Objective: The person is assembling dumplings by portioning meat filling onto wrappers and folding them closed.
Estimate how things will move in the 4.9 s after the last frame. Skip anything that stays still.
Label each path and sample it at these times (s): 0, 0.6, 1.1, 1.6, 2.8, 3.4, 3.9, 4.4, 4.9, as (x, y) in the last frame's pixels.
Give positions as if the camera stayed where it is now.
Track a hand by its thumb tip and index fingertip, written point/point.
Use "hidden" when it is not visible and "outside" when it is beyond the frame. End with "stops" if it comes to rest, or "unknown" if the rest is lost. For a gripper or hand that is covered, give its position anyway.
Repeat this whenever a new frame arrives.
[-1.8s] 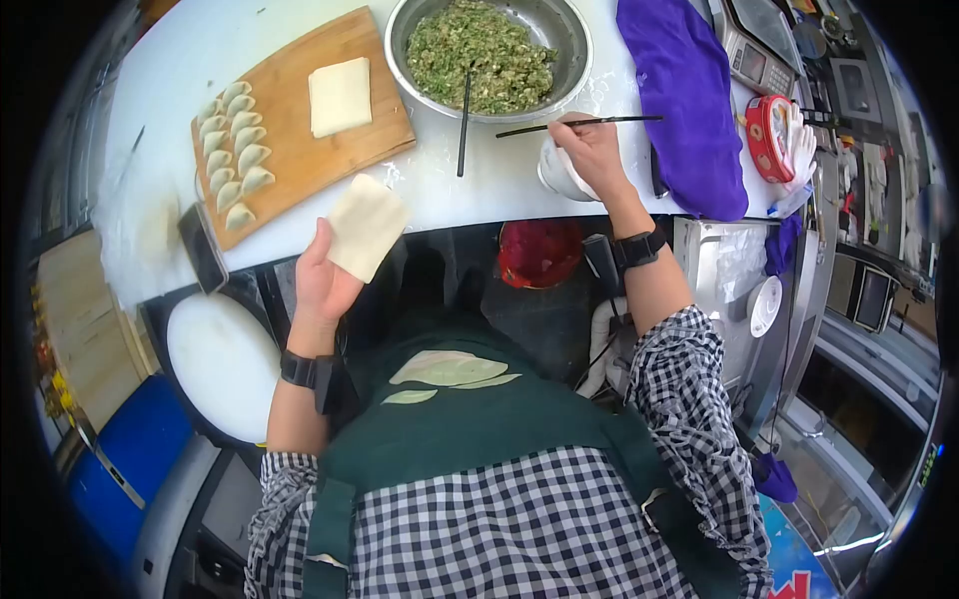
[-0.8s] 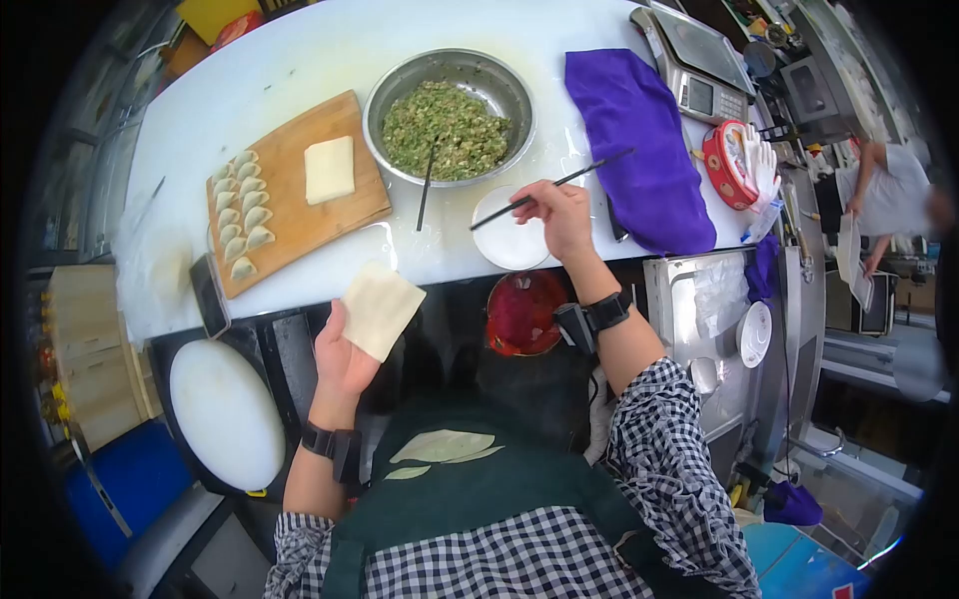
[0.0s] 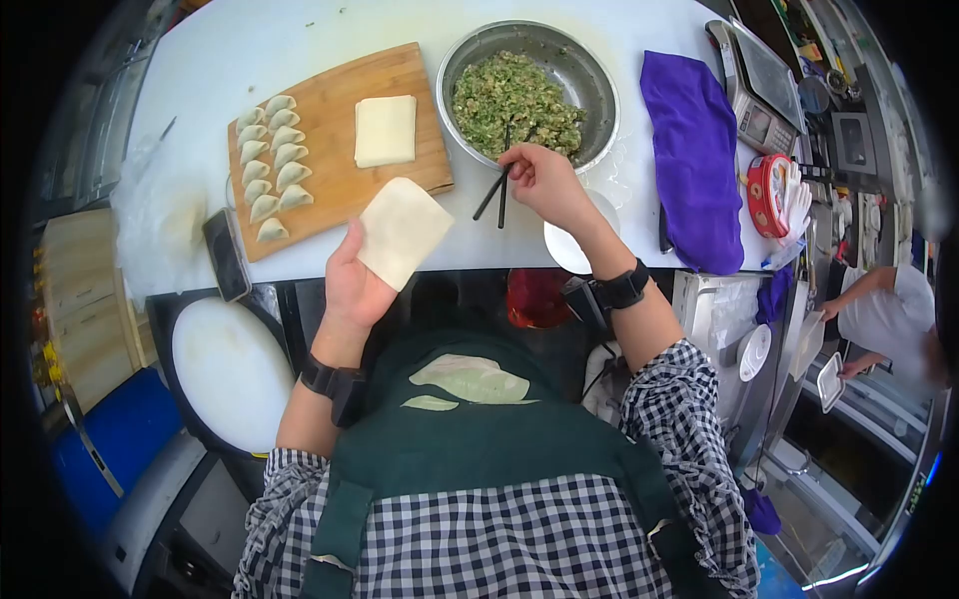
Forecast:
dumpling wrapper: (440, 255) (430, 194) (433, 189) hidden hidden hidden (436, 162) (417, 161) (413, 150)
black chopsticks: (505, 172) (540, 93) (507, 77) (525, 90) (534, 116) (530, 117) (490, 134) (465, 106) (421, 88)
right hand: (520, 180)/(505, 163) (557, 133)/(554, 134) (531, 137)/(528, 128) (548, 147)/(543, 138) (549, 168)/(541, 161) (554, 169)/(538, 160) (510, 206)/(503, 184) (554, 166)/(527, 165) (555, 171)/(536, 164)

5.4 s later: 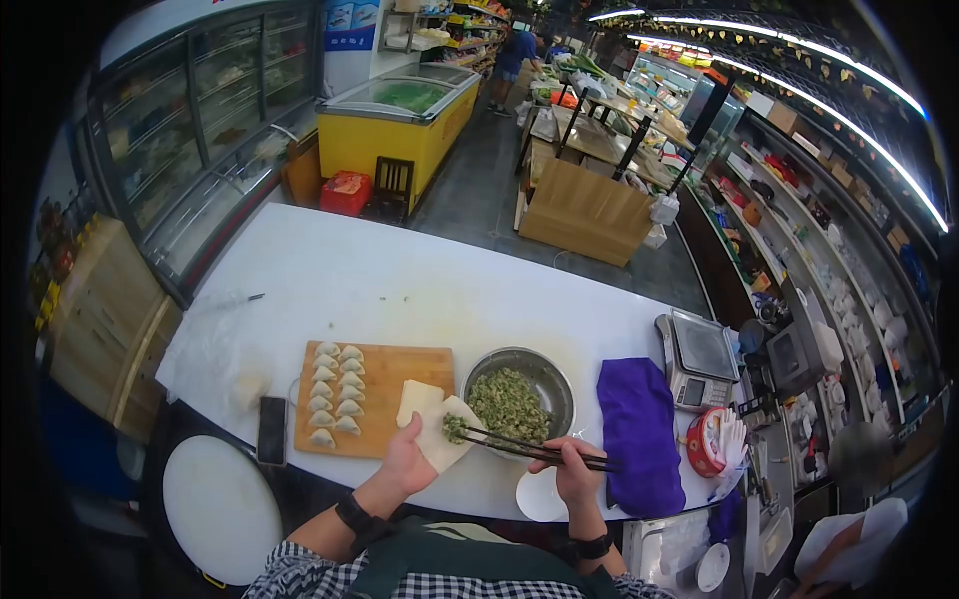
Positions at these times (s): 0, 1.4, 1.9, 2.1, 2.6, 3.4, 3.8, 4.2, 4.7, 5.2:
dumpling wrapper: (450, 433) (444, 459) (460, 468) (481, 470) (497, 474) (499, 471) (490, 473) (489, 476) (507, 485) (506, 486)
black chopsticks: (536, 451) (512, 443) stops
left hand: (417, 405)/(453, 402) (413, 434)/(443, 434) (429, 438)/(464, 445) (443, 436)/(483, 445) (468, 438)/(517, 449) (467, 437)/(516, 451) (463, 440)/(511, 452) (452, 438)/(505, 453) (473, 448)/(521, 464) (476, 451)/(525, 465)
right hand: (561, 441)/(543, 442) (516, 442)/(514, 438) (540, 484)/(545, 468) (523, 508)/(540, 489) (488, 504)/(498, 464) (482, 499)/(490, 459) (479, 494)/(489, 461) (539, 504)/(551, 484) (531, 504)/(546, 487) (492, 512)/(508, 472)

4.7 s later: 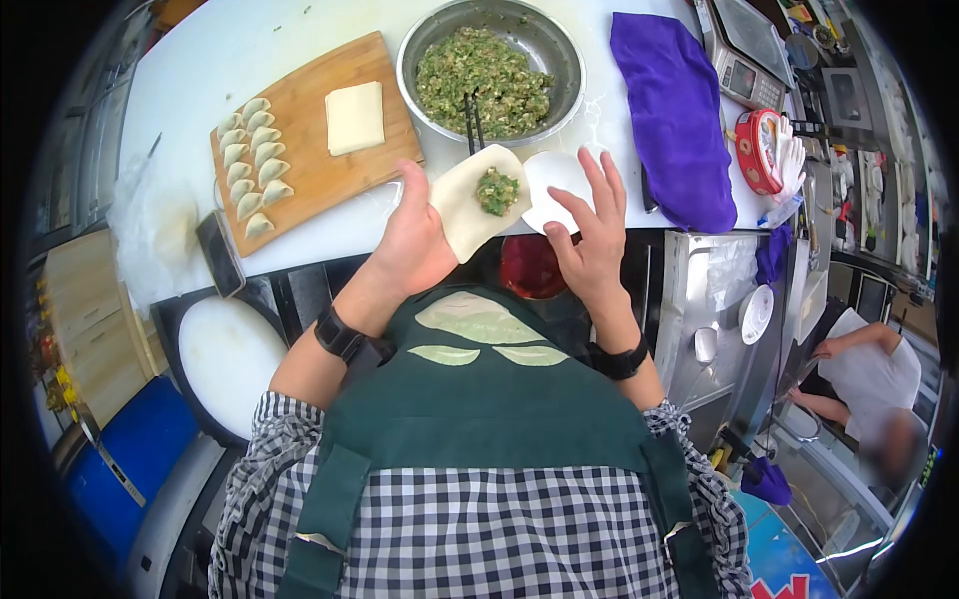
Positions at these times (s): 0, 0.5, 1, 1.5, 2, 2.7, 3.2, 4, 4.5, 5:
dumpling wrapper: (479, 199) (477, 204) (462, 191) (457, 183) (457, 178) (422, 193) (435, 175) (435, 158) (427, 171) (422, 176)
left hand: (403, 152)/(500, 157) (408, 156)/(504, 158) (379, 154)/(473, 144) (373, 152)/(467, 134) (373, 142)/(460, 126) (387, 143)/(449, 133) (396, 133)/(452, 119) (394, 137)/(412, 123) (409, 147)/(412, 140) (429, 178)/(425, 142)
right hand: (530, 225)/(550, 191) (460, 259)/(470, 180) (483, 297)/(474, 230) (470, 299)/(454, 240) (534, 177)/(521, 137) (448, 222)/(429, 166) (468, 194)/(471, 175) (480, 145)/(479, 148) (445, 156)/(441, 150) (444, 161)/(446, 155)

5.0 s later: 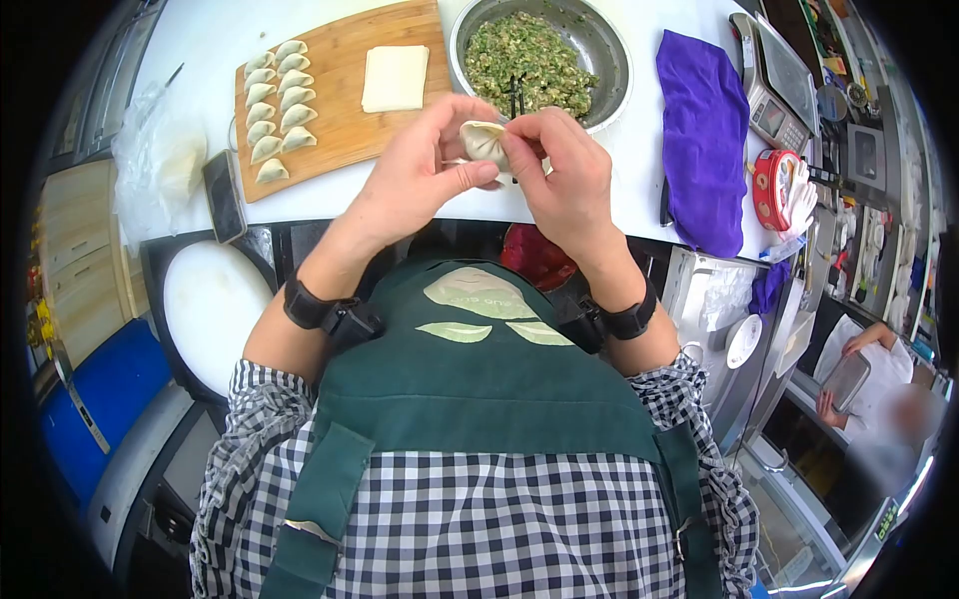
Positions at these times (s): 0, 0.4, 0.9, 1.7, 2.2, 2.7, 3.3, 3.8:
dumpling wrapper: (484, 145) (475, 153) (456, 148) (451, 158) (443, 157) (431, 155) (420, 165) (413, 173)
left hand: (491, 149)/(493, 113) (482, 164)/(477, 138) (438, 130)/(459, 118) (443, 149)/(446, 135) (436, 149)/(433, 142) (419, 144)/(423, 132) (407, 151)/(419, 147) (404, 157)/(409, 159)
right hand: (510, 136)/(515, 130) (499, 135)/(502, 125) (474, 141)/(483, 137) (460, 143)/(466, 139) (466, 144)/(467, 139) (460, 152)/(462, 152) (437, 151)/(432, 140) (427, 165)/(430, 157)

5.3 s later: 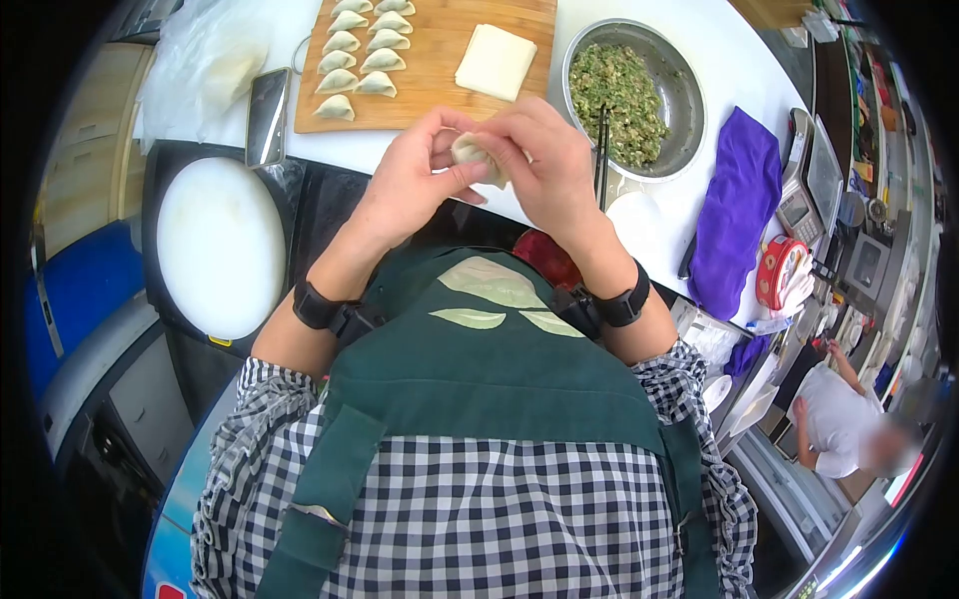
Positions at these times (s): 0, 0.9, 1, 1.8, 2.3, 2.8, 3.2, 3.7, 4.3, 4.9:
dumpling wrapper: (477, 157) (384, 116) (383, 117) (374, 127) stops
dumpling wrapper: hidden (498, 55) (499, 54) (535, 37) (519, 110) (552, 144) (544, 136) outside (527, 127) (572, 138)
black chopsticks: (602, 157) (602, 157) (602, 157) (602, 157) (602, 157) (692, 162) (679, 153) (663, 160) (665, 177) (673, 199)
left hand: (486, 157)/(482, 134) (374, 117)/(385, 88) (405, 128)/(408, 97) outside (494, 57)/(541, 71) (536, 104)/(564, 116) (531, 105)/(555, 113) outside (507, 85)/(532, 96) (555, 89)/(585, 108)
right hand: (487, 137)/(487, 123) (480, 87)/(487, 78) (482, 85)/(487, 77) (563, 26)/(562, 26) (657, 186)/(648, 147) (677, 146)/(675, 148) (668, 150)/(667, 144) (658, 144)/(647, 141) (679, 167)/(660, 162) (701, 205)/(678, 191)

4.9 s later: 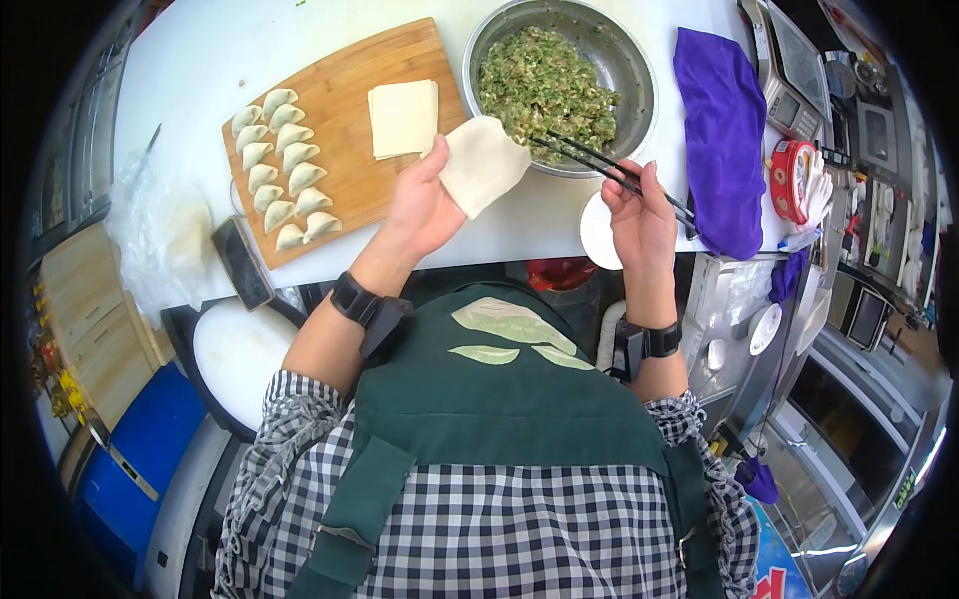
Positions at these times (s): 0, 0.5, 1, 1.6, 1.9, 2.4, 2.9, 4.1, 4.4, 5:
dumpling wrapper: (482, 165) (500, 148) (447, 166) (469, 194) (516, 196) (541, 203) (545, 195) (563, 235) (551, 217) (556, 216)
black chopsticks: (617, 175) (650, 198) (630, 183) (608, 189) stops
left hand: (439, 128)/(485, 124) (452, 111)/(508, 106) (392, 141)/(446, 123) (396, 165)/(469, 150) (433, 147)/(529, 151) (482, 151)/(575, 163) (468, 135)/(563, 147) (499, 171)/(587, 185) (472, 158)/(571, 170) (466, 159)/(574, 168)
right hand: (655, 165)/(624, 160) (698, 197)/(670, 185) (632, 164)/(626, 160) (597, 230)/(608, 200) (581, 253)/(604, 226) (521, 318)/(533, 221) (584, 259)/(608, 230) (582, 264)/(612, 202) (553, 342)/(554, 273) (635, 208)/(593, 177)

